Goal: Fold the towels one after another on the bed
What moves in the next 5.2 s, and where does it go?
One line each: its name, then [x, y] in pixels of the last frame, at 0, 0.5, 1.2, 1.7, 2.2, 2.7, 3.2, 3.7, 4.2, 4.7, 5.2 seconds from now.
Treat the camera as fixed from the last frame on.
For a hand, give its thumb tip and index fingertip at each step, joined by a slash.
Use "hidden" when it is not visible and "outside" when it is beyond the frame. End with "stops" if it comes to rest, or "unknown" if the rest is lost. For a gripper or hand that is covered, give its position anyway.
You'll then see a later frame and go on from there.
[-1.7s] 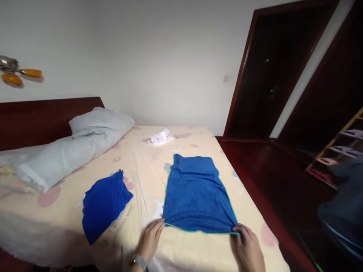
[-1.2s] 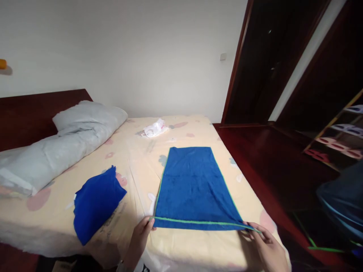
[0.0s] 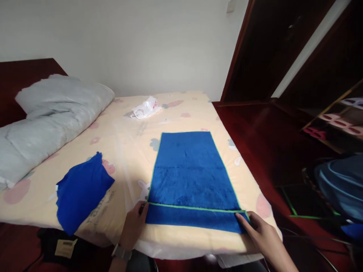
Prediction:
blue towel with green trim: [189, 181] [190, 181] [190, 178] [189, 173] [190, 176] [190, 176] [188, 176] [189, 174] [189, 175] [190, 176] [191, 178]
left hand: [148, 203]/[149, 206] [147, 207]/[148, 205] [143, 220]/[154, 210] [148, 205]/[150, 200] [148, 199]/[149, 198] [147, 203]/[148, 202] [176, 210]/[180, 199] [165, 198]/[166, 199] [152, 199]/[148, 196] [152, 200]/[151, 200] [149, 203]/[149, 203]
right hand: [236, 215]/[243, 225] [238, 217]/[244, 222] [242, 225]/[236, 219] [244, 211]/[243, 209] [245, 208]/[242, 206] [240, 205]/[239, 205] [219, 206]/[219, 197] [228, 199]/[229, 198] [232, 199]/[236, 200] [235, 206]/[238, 209] [241, 211]/[244, 216]

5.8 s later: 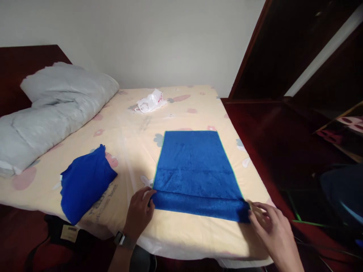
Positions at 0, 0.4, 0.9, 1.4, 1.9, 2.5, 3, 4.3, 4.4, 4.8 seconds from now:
blue towel with green trim: [195, 175] [195, 175] [195, 172] [195, 183] [195, 182] [195, 181] [195, 185] [195, 182] [195, 182] [196, 197]
left hand: [151, 201]/[156, 191] [151, 205]/[160, 196] [149, 190]/[150, 190] [151, 197]/[150, 193] [152, 215]/[166, 198] unknown
right hand: [248, 213]/[251, 206] [243, 214]/[239, 204] [252, 204]/[251, 204] [243, 209]/[245, 208] [232, 226]/[223, 207] [241, 219]/[236, 208] [249, 212]/[248, 213] [250, 214]/[244, 205] [252, 212]/[247, 208] [240, 212]/[243, 214]

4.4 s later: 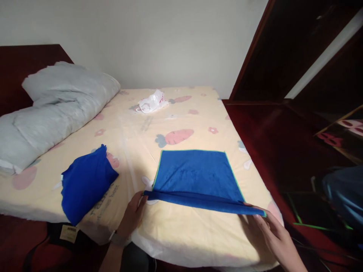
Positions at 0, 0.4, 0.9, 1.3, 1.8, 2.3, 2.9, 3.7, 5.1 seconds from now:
blue towel with green trim: [197, 183] [198, 198] [198, 200] [197, 200] [197, 192] [198, 191] [197, 197] [198, 190] [197, 207]
left hand: [146, 196]/[149, 193] [153, 199]/[151, 191] [150, 208]/[150, 197] [145, 220]/[155, 207] [150, 198]/[151, 196] [156, 201]/[154, 195] [147, 208]/[157, 201] [151, 197]/[152, 193] [150, 203]/[145, 212]
right hand: [255, 215]/[250, 210] [243, 214]/[246, 216] [245, 222]/[255, 239] [249, 241]/[244, 227] [249, 214]/[246, 211] [243, 213]/[242, 210] [248, 227]/[243, 220] [247, 210]/[246, 210] [246, 225]/[253, 236]

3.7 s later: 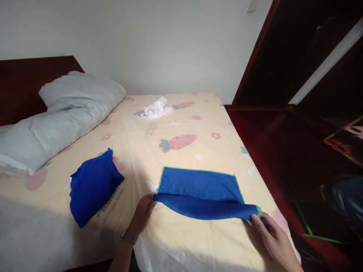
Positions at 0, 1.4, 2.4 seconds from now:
blue towel with green trim: [202, 196] [201, 213] [201, 208]
left hand: [155, 200]/[157, 196] [155, 207]/[149, 216] unknown
right hand: [251, 217]/[251, 218] [250, 233]/[258, 245] [256, 233]/[250, 225]

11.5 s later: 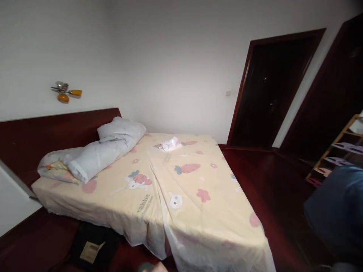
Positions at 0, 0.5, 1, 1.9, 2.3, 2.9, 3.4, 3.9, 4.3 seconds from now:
plain royal blue towel: hidden [208, 132] [212, 113] [204, 187] [204, 183] [204, 183] [204, 184] [203, 182] [203, 178]

